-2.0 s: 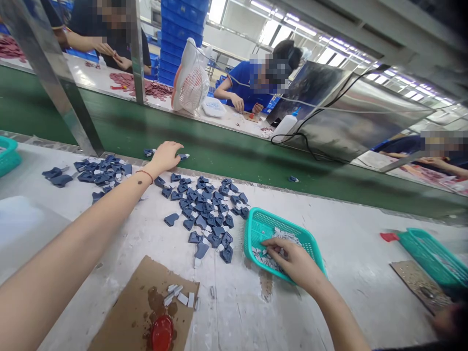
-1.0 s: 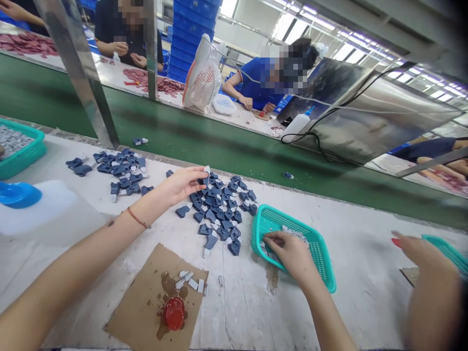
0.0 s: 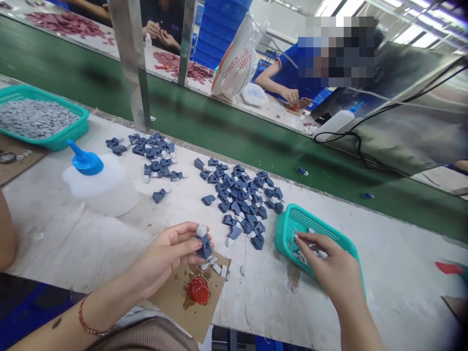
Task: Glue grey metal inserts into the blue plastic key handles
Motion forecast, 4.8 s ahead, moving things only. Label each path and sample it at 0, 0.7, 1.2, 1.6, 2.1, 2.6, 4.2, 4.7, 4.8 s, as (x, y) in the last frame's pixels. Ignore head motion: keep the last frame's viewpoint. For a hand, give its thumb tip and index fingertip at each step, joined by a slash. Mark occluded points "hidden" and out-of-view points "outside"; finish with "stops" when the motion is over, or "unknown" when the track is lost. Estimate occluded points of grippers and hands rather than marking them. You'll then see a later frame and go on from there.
blue key handle with grey tip: (204, 243) (164, 267) (159, 271) (164, 272) (168, 278) (167, 274) (247, 260) (246, 201) (239, 181)
small grey metal insert: (296, 237) (199, 290) (196, 292) (200, 288) (198, 283) (194, 281) (238, 263) hidden hidden
left hand: (206, 237)/(208, 233) (175, 262)/(179, 257) (177, 271)/(178, 264) (183, 275)/(185, 266) (196, 283)/(193, 272) (192, 279)/(190, 270) (240, 256)/(234, 247) (238, 204)/(243, 199) (232, 188)/(236, 185)
right hand: (298, 238)/(295, 238) (205, 294)/(198, 296) (202, 291)/(194, 296) (205, 291)/(200, 292) (202, 285)/(194, 282) (199, 287)/(189, 275) (275, 293)/(260, 248) unknown

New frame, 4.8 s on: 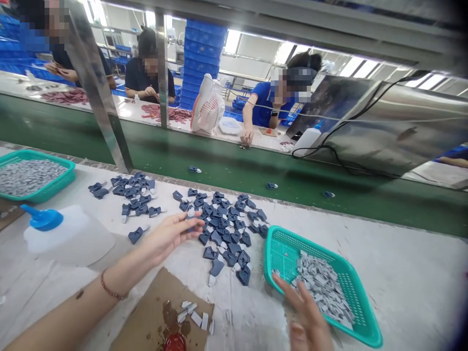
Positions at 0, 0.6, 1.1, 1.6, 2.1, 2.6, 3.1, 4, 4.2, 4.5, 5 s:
blue key handle with grey tip: (192, 214) (136, 195) (82, 177) stops
blue key handle with grey tip: (195, 170) (195, 170) (190, 171) (197, 190) (206, 178) hidden hidden (154, 277) (139, 293) (133, 308) (137, 318)
blue key handle with grey tip: (271, 185) (271, 185) (271, 185) (271, 185) (271, 185) (225, 177) (220, 200) hidden hidden hidden hidden
small grey metal insert: hidden hidden hidden hidden hidden hidden (289, 289) (258, 326) (255, 327) (253, 326) (247, 324)
left hand: (198, 219)/(203, 215) (177, 166)/(173, 161) (184, 168)/(184, 167) (202, 180)/(204, 174) (218, 179)/(214, 179) (226, 179)/(223, 175) (225, 205)/(224, 199) (164, 265)/(176, 266) (148, 283)/(162, 277) (140, 296)/(154, 289) (139, 305)/(153, 298)

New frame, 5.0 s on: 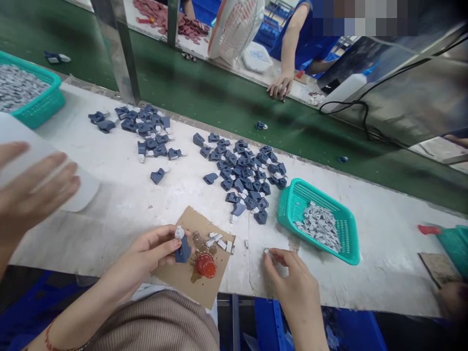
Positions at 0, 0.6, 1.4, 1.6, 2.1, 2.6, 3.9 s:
blue key handle with grey tip: (181, 246) (186, 254) (197, 257) (209, 261) (206, 263) (207, 265) (208, 105)
small grey metal insert: (266, 252) (214, 268) (224, 263) (228, 265) (215, 267) (216, 268) hidden
left hand: (185, 236)/(191, 232) (191, 251)/(183, 243) (199, 263)/(197, 253) (211, 266)/(209, 256) (209, 269)/(208, 258) (209, 271)/(208, 259) (219, 109)/(215, 109)
right hand: (268, 254)/(269, 254) (218, 272)/(214, 270) (227, 267)/(225, 268) (231, 266)/(230, 267) (220, 270)/(218, 271) (220, 270)/(216, 266) (341, 221)/(325, 216)

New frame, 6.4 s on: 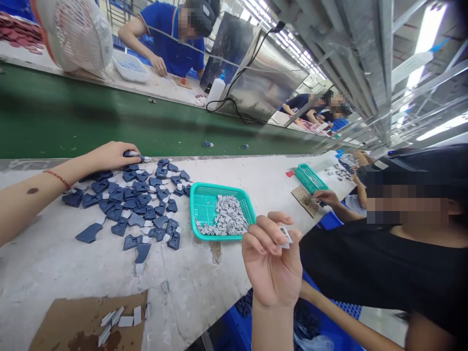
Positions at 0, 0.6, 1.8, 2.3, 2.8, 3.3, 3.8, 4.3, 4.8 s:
blue key handle with grey tip: (134, 155) (133, 156) (129, 154) (137, 136) (150, 142) (121, 141) outside outside outside
blue key handle with grey tip: (208, 144) (208, 144) (208, 144) (208, 144) (159, 146) (140, 143) (10, 345) (71, 271) (79, 264)
small grey metal insert: (285, 237) (277, 230) hidden (198, 259) (198, 259) (198, 259) (198, 259) hidden hidden
small grey metal insert: hidden hidden hidden hidden hidden hidden (215, 221) (190, 269) (179, 269)
left hand: (141, 159)/(139, 159) (141, 160)/(138, 160) (141, 159)/(139, 158) (153, 146)/(145, 144) (158, 150)/(155, 146) (148, 146)/(141, 151) (62, 290)/(45, 311) (71, 275)/(81, 251) outside/(33, 340)
right hand: (295, 225)/(282, 223) (287, 220)/(276, 220) (216, 260)/(209, 260) (204, 258)/(194, 248) unknown

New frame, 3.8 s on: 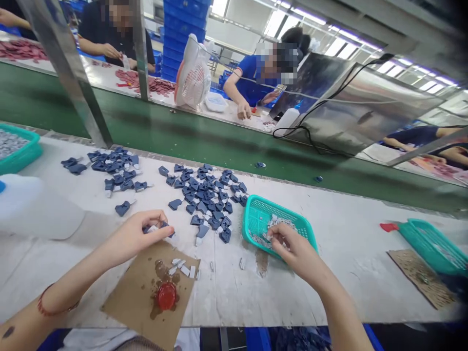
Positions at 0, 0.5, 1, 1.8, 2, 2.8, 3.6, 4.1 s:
blue key handle with grey tip: (151, 229) (153, 225) (119, 258) (114, 259) (114, 260) (126, 269) (124, 280) (122, 283)
small grey metal insert: (269, 235) (239, 263) (228, 260) (225, 260) (221, 257) (208, 263) (161, 283) (137, 285)
left hand: (176, 223)/(164, 231) (171, 222)/(172, 213) (140, 253)/(145, 249) (129, 254)/(139, 252) (129, 254)/(141, 248) (133, 260)/(139, 260) (135, 282)/(140, 273) (137, 286)/(137, 277)
right hand: (270, 235)/(267, 237) (245, 264)/(241, 265) (233, 265)/(227, 258) (229, 260)/(229, 260) (223, 258)/(220, 258) (210, 268)/(209, 266) (163, 286)/(156, 286) (142, 286)/(132, 285)

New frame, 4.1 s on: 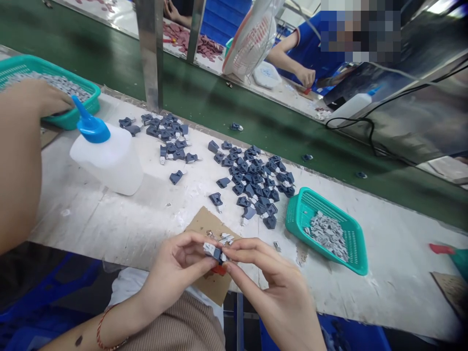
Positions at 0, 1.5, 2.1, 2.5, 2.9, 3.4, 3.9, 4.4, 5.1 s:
blue key handle with grey tip: (214, 253) (216, 97) (211, 90) (207, 85) stops
blue key handle with grey tip: (237, 127) (237, 127) (245, 103) (278, 87) (257, 120) (259, 130) (261, 139) (219, 190) (197, 247)
blue key handle with grey tip: (308, 157) (308, 157) (308, 157) (308, 157) (308, 157) (303, 120) (312, 133) hidden hidden
small grey metal insert: hidden hidden hidden hidden hidden hidden (278, 248) (268, 250) (226, 264)
left hand: (219, 257)/(216, 248) (210, 101)/(205, 100) (221, 106)/(216, 103) (231, 101)/(228, 101) (244, 128)/(239, 129) (256, 136)/(253, 132) (253, 149)/(249, 144) (220, 179)/(228, 189) (204, 247)/(206, 238)
right hand: (228, 259)/(219, 255) (346, 229)/(330, 222) (320, 231)/(310, 233) (318, 231)/(313, 235) (317, 229)/(316, 233) (318, 229)/(313, 230) (286, 246)/(281, 246) (273, 253)/(267, 248) (233, 266)/(230, 272)

